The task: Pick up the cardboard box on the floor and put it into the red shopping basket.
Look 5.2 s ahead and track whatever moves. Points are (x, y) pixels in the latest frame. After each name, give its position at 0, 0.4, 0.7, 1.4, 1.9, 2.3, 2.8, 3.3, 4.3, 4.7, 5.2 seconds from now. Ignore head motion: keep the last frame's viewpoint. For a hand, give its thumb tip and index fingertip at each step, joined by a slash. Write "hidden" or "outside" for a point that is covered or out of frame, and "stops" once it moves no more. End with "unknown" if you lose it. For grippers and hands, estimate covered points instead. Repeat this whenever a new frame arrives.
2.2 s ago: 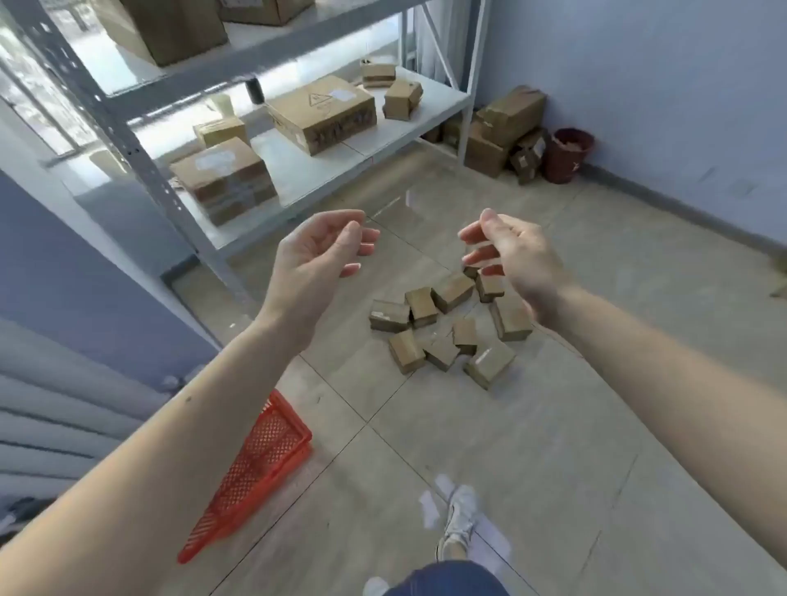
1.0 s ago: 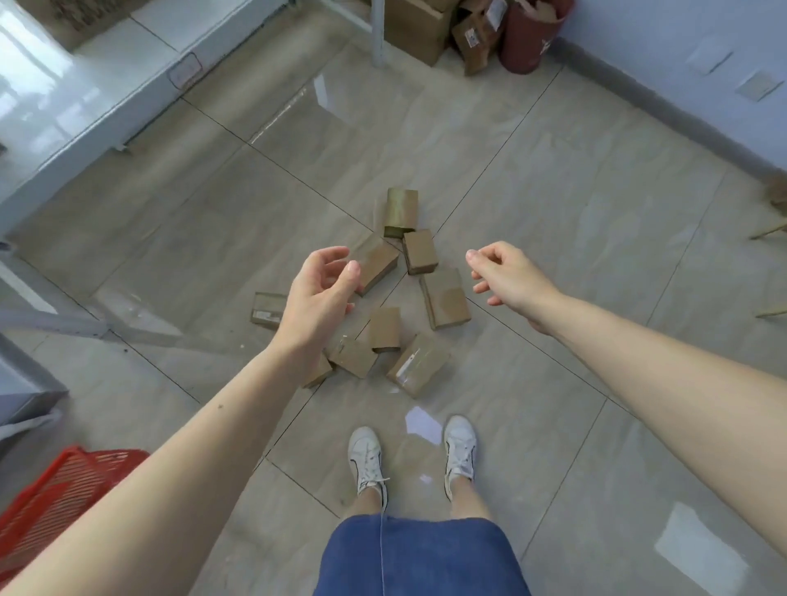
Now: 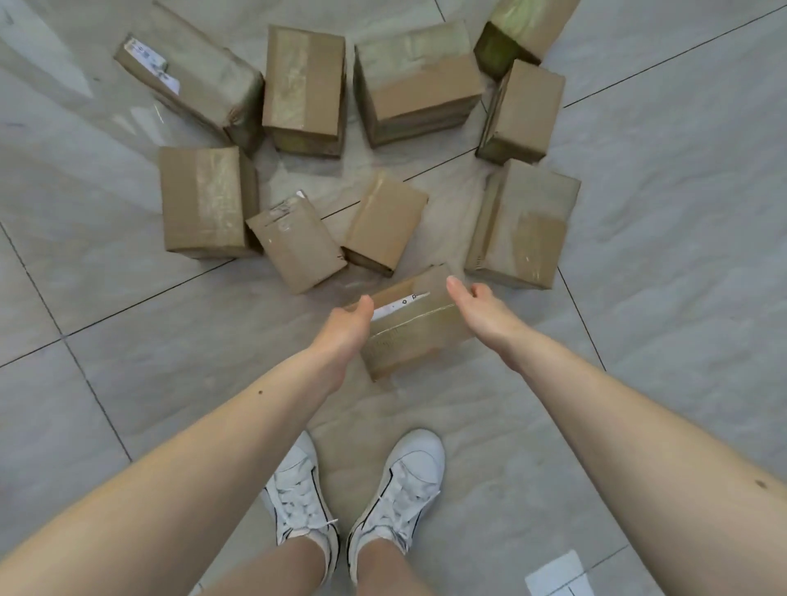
cardboard box with a narrow white label strip: (414, 322) (418, 321) (386, 285) hidden hidden hidden outside outside outside stops
left hand: (367, 292)/(352, 308) (374, 300)/(346, 310) (298, 264)/(256, 253) unknown
right hand: (450, 273)/(468, 283) (462, 272)/(470, 289) (457, 213)/(482, 230) unknown

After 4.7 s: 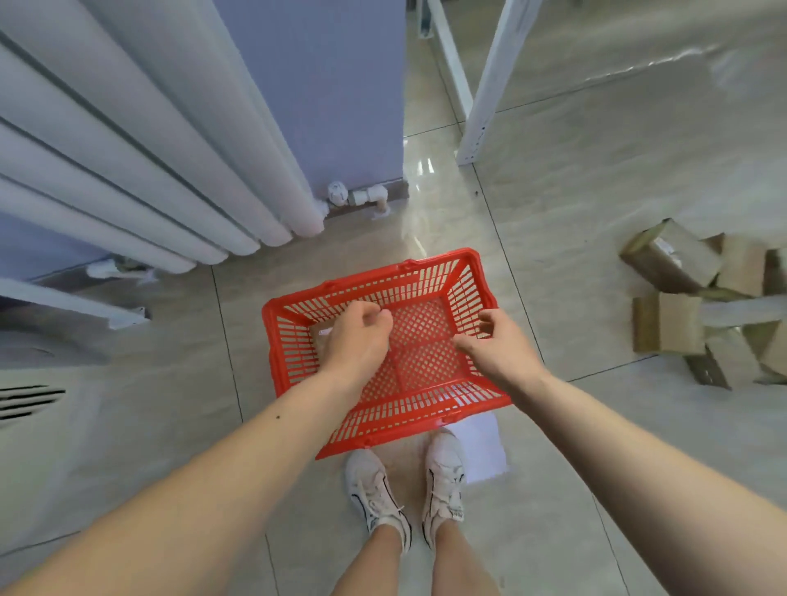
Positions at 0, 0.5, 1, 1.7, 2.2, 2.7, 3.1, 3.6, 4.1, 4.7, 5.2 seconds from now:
left hand: (389, 305)/(386, 306) (630, 332)/(610, 332) outside outside outside outside outside outside outside outside outside
right hand: (450, 335)/(471, 313) (685, 374)/(688, 359) outside outside outside outside outside outside outside outside outside

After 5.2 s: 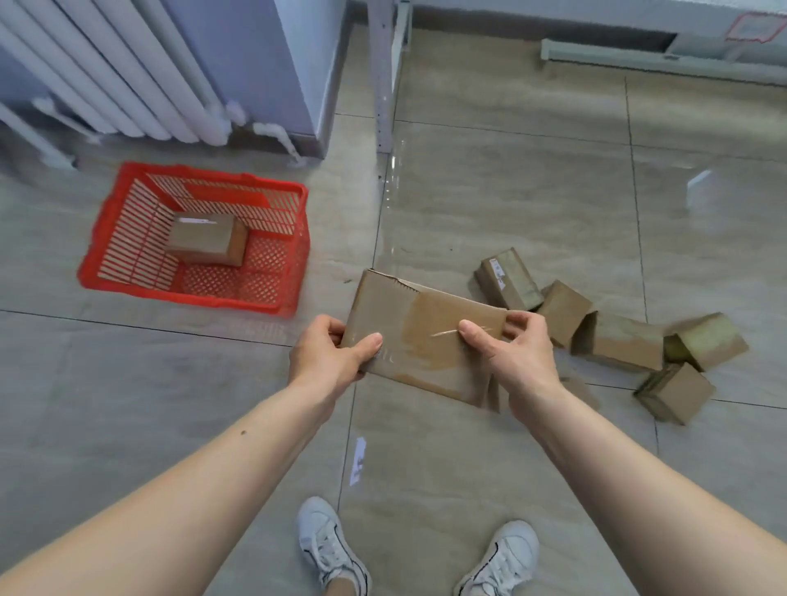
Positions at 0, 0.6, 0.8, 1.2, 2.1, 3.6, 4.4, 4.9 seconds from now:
cardboard box with a darker brown patch: (424, 339) (252, 248) (235, 216) (208, 195) (254, 235) stops
left hand: (380, 336)/(356, 333) (210, 256)/(194, 259) (190, 228)/(181, 227) (158, 217)/(164, 207) (222, 238)/(221, 233) (290, 190)/(290, 201) (563, 288)/(561, 298) (675, 276)/(659, 282)
right hand: (455, 321)/(497, 311) (279, 255)/(309, 215) (265, 228)/(290, 203) (235, 209)/(251, 186) (265, 252)/(281, 238) (336, 239)/(353, 234) (625, 377)/(640, 374) (734, 362)/(744, 364)

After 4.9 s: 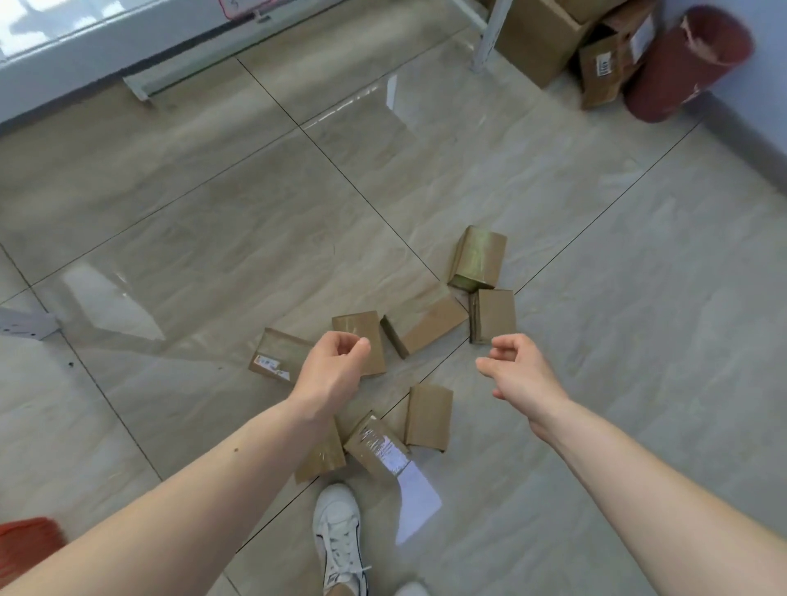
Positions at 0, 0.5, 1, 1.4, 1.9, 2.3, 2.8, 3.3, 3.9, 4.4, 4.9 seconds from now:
long cardboard box half covered in tape: (424, 320) (424, 320) (424, 319) (433, 307) (384, 283) (332, 303) (238, 467) outside outside outside outside
left hand: (365, 333)/(364, 340) (410, 315)/(402, 319) (415, 325)/(389, 331) (417, 316)/(405, 318) (336, 298)/(326, 308) (283, 322)/(258, 334) (199, 526)/(147, 536) outside outside outside outside
right hand: (478, 358)/(489, 340) (466, 306)/(477, 300) (444, 312)/(457, 302) (455, 302)/(466, 299) (404, 269)/(435, 272) (349, 299)/(391, 267) (258, 476)/(306, 406) outside outside outside outside

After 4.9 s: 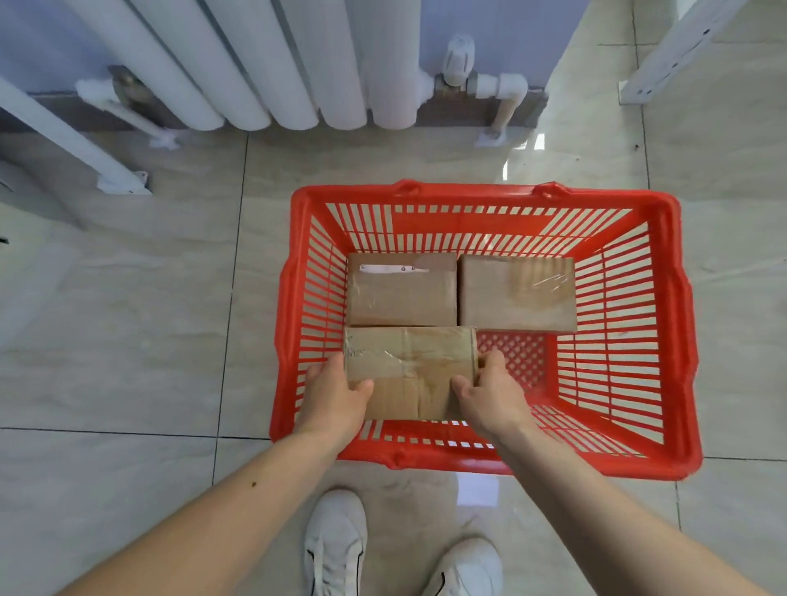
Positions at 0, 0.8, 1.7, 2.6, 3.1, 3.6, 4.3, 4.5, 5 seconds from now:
long cardboard box half covered in tape: (409, 372) (400, 365) (385, 361) stops
left hand: (368, 378)/(358, 358) (368, 365)/(349, 340) outside/(745, 395) outside outside outside outside outside outside
right hand: (459, 375)/(473, 368) (436, 375)/(462, 361) outside outside outside outside outside outside outside

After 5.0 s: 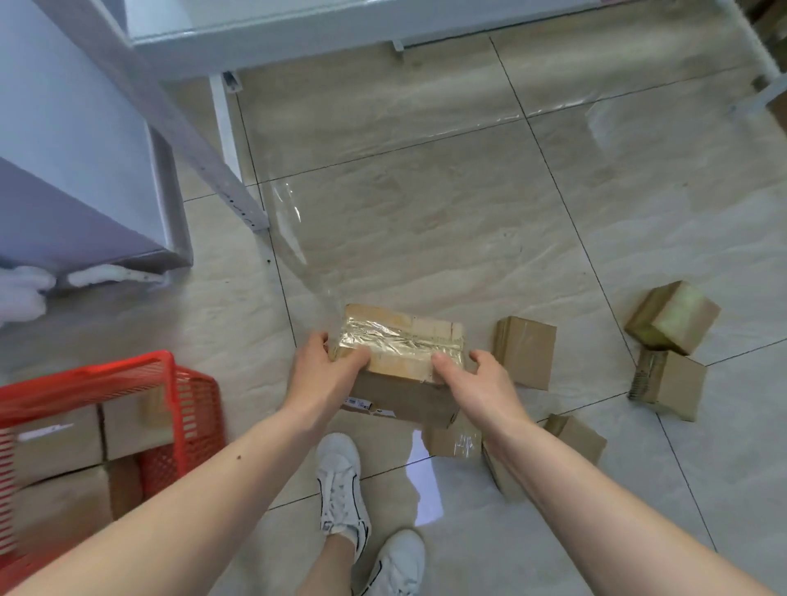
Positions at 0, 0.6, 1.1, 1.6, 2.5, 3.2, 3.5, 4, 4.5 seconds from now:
taped cardboard box with a torn white label: (401, 364) (238, 430) (89, 495) (160, 483) (165, 475) (146, 476) (146, 476) (146, 476) hidden
left hand: (372, 348)/(337, 333) (135, 452)/(135, 443) outside (60, 518)/(68, 501) (93, 505)/(97, 488) (91, 520)/(110, 487) (204, 541)/(216, 503) (407, 505)/(398, 474) (456, 420)/(443, 396)
right hand: (436, 344)/(470, 343) (218, 431)/(261, 411) (27, 515)/(72, 489) (138, 490)/(155, 477) (145, 496)/(169, 472) (177, 551)/(220, 519) (299, 581)/(332, 551) (494, 563)/(510, 545) (497, 471)/(507, 471)

